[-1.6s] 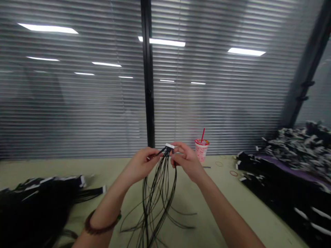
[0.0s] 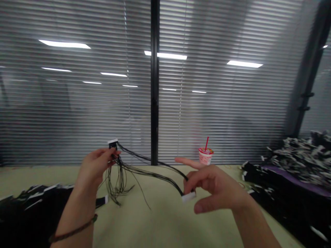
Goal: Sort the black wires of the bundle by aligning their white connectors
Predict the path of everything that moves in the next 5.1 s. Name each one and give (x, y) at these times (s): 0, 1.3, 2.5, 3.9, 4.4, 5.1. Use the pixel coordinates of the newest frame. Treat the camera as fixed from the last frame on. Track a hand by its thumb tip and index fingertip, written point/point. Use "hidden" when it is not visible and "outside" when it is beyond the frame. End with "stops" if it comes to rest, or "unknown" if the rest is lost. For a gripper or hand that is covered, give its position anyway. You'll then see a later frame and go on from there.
black wire bundle with white connectors: (127, 169) (177, 201) (180, 201) (187, 189) (185, 200) (179, 195)
left hand: (121, 153)/(115, 150) (178, 167)/(177, 166) (173, 162)/(167, 160) (181, 171)/(182, 154) (190, 181)/(186, 184) (182, 170)/(176, 170)
right hand: (197, 213)/(185, 196) (189, 160)/(186, 170) (182, 160)/(178, 169) (189, 155)/(184, 164) (185, 159)/(187, 168) (186, 158)/(189, 172)

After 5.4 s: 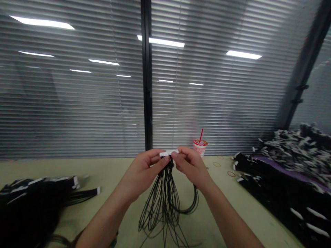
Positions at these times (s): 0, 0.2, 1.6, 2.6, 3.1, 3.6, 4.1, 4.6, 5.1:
black wire bundle with white connectors: (167, 192) (165, 193) (164, 193) (166, 190) (162, 183) (162, 189) (161, 191) (147, 182) (150, 187)
left hand: (171, 159)/(173, 157) (169, 160)/(170, 159) (168, 165)/(173, 154) (167, 160)/(166, 151) (161, 154)/(160, 162) (161, 156)/(162, 165) (165, 159)/(165, 167) (144, 147)/(146, 156) (151, 147)/(152, 155)
right hand: (172, 155)/(174, 162) (169, 161)/(170, 166) (166, 166)/(163, 169) (169, 160)/(163, 155) (171, 154)/(166, 153) (168, 156)/(164, 155) (168, 155)/(164, 155) (174, 163)/(168, 160) (164, 178)/(165, 166)

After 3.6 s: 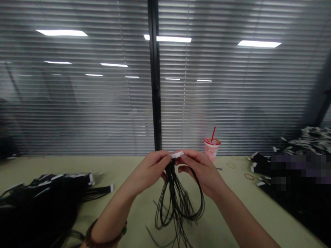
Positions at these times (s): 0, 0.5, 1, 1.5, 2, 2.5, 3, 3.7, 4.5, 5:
black wire bundle with white connectors: (175, 192) (175, 194) (160, 183) (163, 189) (170, 195) (173, 192) (180, 191) (178, 196) (189, 192) (183, 195)
left hand: (173, 155)/(175, 166) (178, 159)/(178, 168) (155, 145)/(157, 155) (162, 146)/(164, 155) (168, 149)/(170, 162) (170, 148)/(174, 163) (172, 147)/(175, 156) (172, 153)/(175, 164) (172, 153)/(176, 157) (174, 150)/(183, 154)
right hand: (181, 156)/(176, 155) (181, 155)/(176, 154) (188, 164)/(181, 160) (177, 179)/(177, 166) (169, 187)/(172, 181) (180, 178)/(176, 165) (172, 172)/(177, 174) (177, 180)/(184, 184) (184, 167)/(183, 169) (180, 175)/(180, 180)

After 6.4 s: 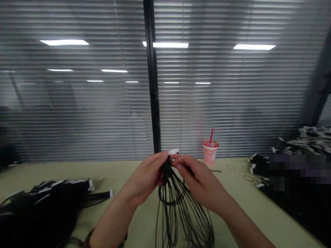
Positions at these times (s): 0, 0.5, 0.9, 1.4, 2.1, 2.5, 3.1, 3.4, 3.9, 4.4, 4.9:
black wire bundle with white connectors: (174, 193) (156, 194) (155, 195) (156, 196) (162, 200) (161, 201) (162, 201) (162, 202) (169, 201) (169, 216) (166, 234)
left hand: (170, 152)/(178, 156) (150, 143)/(159, 146) (151, 145)/(159, 149) (155, 143)/(164, 153) (161, 147)/(168, 159) (161, 148)/(168, 159) (161, 148)/(168, 159) (161, 149)/(169, 158) (167, 153)/(172, 162) (168, 179)/(169, 189) (167, 191)/(167, 200)
right hand: (180, 167)/(173, 167) (226, 150)/(222, 149) (262, 127)/(248, 125) (218, 143)/(215, 144) (175, 175)/(178, 185) (174, 176)/(177, 186) (172, 178)/(175, 186) (173, 178)/(176, 185) (175, 166)/(176, 170) (171, 188)/(174, 193) (169, 204)/(168, 207)

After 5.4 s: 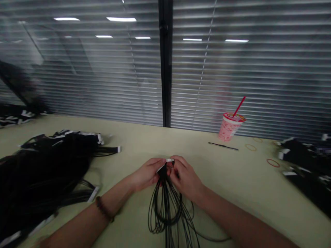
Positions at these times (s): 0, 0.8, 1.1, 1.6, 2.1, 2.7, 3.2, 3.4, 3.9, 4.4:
right hand: (172, 170)/(169, 170) (172, 173)/(174, 177) (173, 173)/(172, 174) (172, 170)/(174, 174) (174, 170)/(172, 172) (171, 170)/(168, 167) (171, 171)/(170, 172) (171, 173)/(171, 175) stops

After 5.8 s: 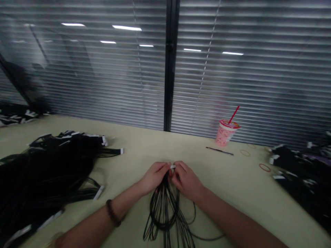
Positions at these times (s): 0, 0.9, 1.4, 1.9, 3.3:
black wire bundle with white connectors: (165, 204) (166, 204) (166, 203) (165, 202) (174, 198)
left hand: (172, 165)/(171, 178) (173, 164)/(172, 176) (171, 163)/(171, 177) (170, 162)/(170, 174) (167, 157)/(170, 166)
right hand: (174, 176)/(172, 176) (175, 174)/(171, 171) (175, 173)/(176, 175) (174, 174)/(173, 173) (189, 158)/(187, 153)

